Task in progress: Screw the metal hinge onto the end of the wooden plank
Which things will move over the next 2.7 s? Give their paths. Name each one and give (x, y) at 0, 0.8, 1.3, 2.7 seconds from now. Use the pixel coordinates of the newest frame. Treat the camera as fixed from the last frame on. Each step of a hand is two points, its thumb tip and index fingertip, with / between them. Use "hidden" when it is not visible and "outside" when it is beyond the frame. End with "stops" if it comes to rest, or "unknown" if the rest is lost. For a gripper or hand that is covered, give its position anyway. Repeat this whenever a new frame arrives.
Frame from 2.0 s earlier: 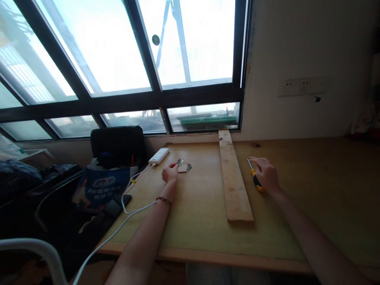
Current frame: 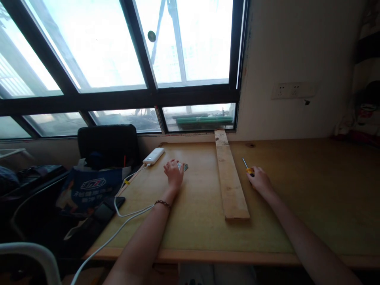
yellow and black screwdriver: (251, 172) (230, 178) (200, 167) (192, 169)
left hand: (183, 164)/(179, 162) (230, 195)/(227, 184) (205, 174)/(199, 172) (195, 171)/(191, 172)
right hand: (249, 173)/(250, 170) (227, 184)/(231, 177) (234, 175)/(235, 175) (235, 174)/(236, 177)

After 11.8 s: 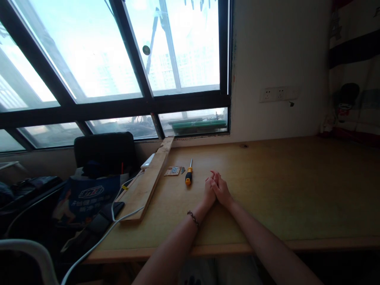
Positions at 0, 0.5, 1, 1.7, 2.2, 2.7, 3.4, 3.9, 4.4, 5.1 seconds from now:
yellow and black screwdriver: (189, 173) (189, 173) (189, 173) (189, 173) (189, 173) (189, 173) (190, 172) (199, 166) (230, 167) (274, 171)
right hand: (212, 181)/(210, 171) (212, 180)/(210, 172) (212, 180)/(211, 172) (212, 181)/(210, 172) (212, 180)/(210, 172) (226, 170)/(222, 170) (219, 175)/(220, 176) (219, 173)/(217, 175) (230, 164)/(228, 169) (271, 172)/(276, 174)

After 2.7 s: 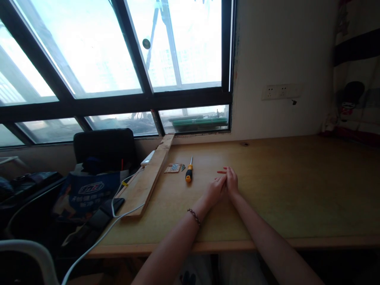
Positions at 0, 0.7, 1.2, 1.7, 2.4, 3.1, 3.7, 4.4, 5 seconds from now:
yellow and black screwdriver: (189, 170) (190, 170) (199, 163) (231, 165) (275, 169) (274, 171) (275, 170) (276, 173) (276, 173)
left hand: (226, 183)/(230, 177) (193, 172)/(184, 175) (198, 167)/(201, 173) (221, 179)/(220, 185) (219, 180)/(215, 186) (218, 181)/(215, 186) (217, 180)/(214, 185) (188, 170)/(187, 170) (184, 170)/(183, 170)
right hand: (227, 168)/(222, 168) (220, 172)/(221, 174) (220, 171)/(218, 173) (231, 162)/(228, 167) (272, 170)/(277, 173) (271, 172)/(278, 173) (270, 172)/(278, 174) (245, 164)/(246, 160) (240, 167)/(239, 164)

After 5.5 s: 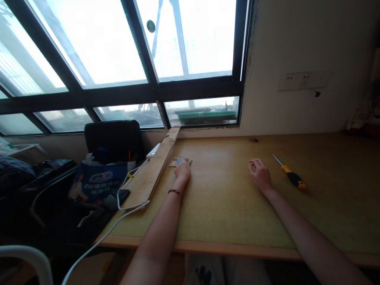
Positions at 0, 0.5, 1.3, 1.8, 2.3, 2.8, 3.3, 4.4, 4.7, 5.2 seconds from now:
small metal screw: (190, 162) (224, 166) hidden hidden hidden hidden hidden hidden hidden hidden
left hand: (189, 165)/(187, 165) (223, 167)/(223, 174) (191, 163)/(187, 161) (190, 163)/(188, 162) (192, 163)/(190, 163) (190, 163)/(188, 164) stops
right hand: (249, 165)/(248, 162) (236, 170)/(234, 168) (270, 171)/(273, 170) (271, 171)/(274, 172) (274, 170)/(276, 172) (274, 169)/(276, 171) (276, 169)/(276, 170) (268, 168)/(271, 168) (275, 169)/(275, 169) (273, 168)/(274, 167)

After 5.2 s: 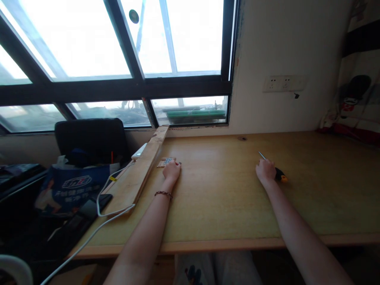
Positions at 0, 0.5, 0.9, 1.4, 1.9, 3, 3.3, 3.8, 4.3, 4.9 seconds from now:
small metal screw: (180, 163) (206, 162) (220, 171) (223, 172) (222, 172) (255, 167) hidden hidden hidden (264, 168)
left hand: (179, 164)/(178, 166) (205, 164)/(205, 167) (223, 172)/(222, 173) (225, 174)/(225, 175) (222, 177)/(222, 179) (223, 177)/(223, 177) (223, 178)/(223, 178) (222, 181)/(222, 181) (224, 183)/(220, 186) (202, 166)/(200, 168)
right hand: (259, 164)/(260, 163) (225, 170)/(223, 169) (223, 172)/(221, 170) (224, 172)/(223, 170) (221, 173)/(220, 174) (256, 168)/(258, 167) (259, 167)/(260, 166) (261, 166)/(262, 166) (255, 162)/(259, 163) (225, 172)/(225, 178)

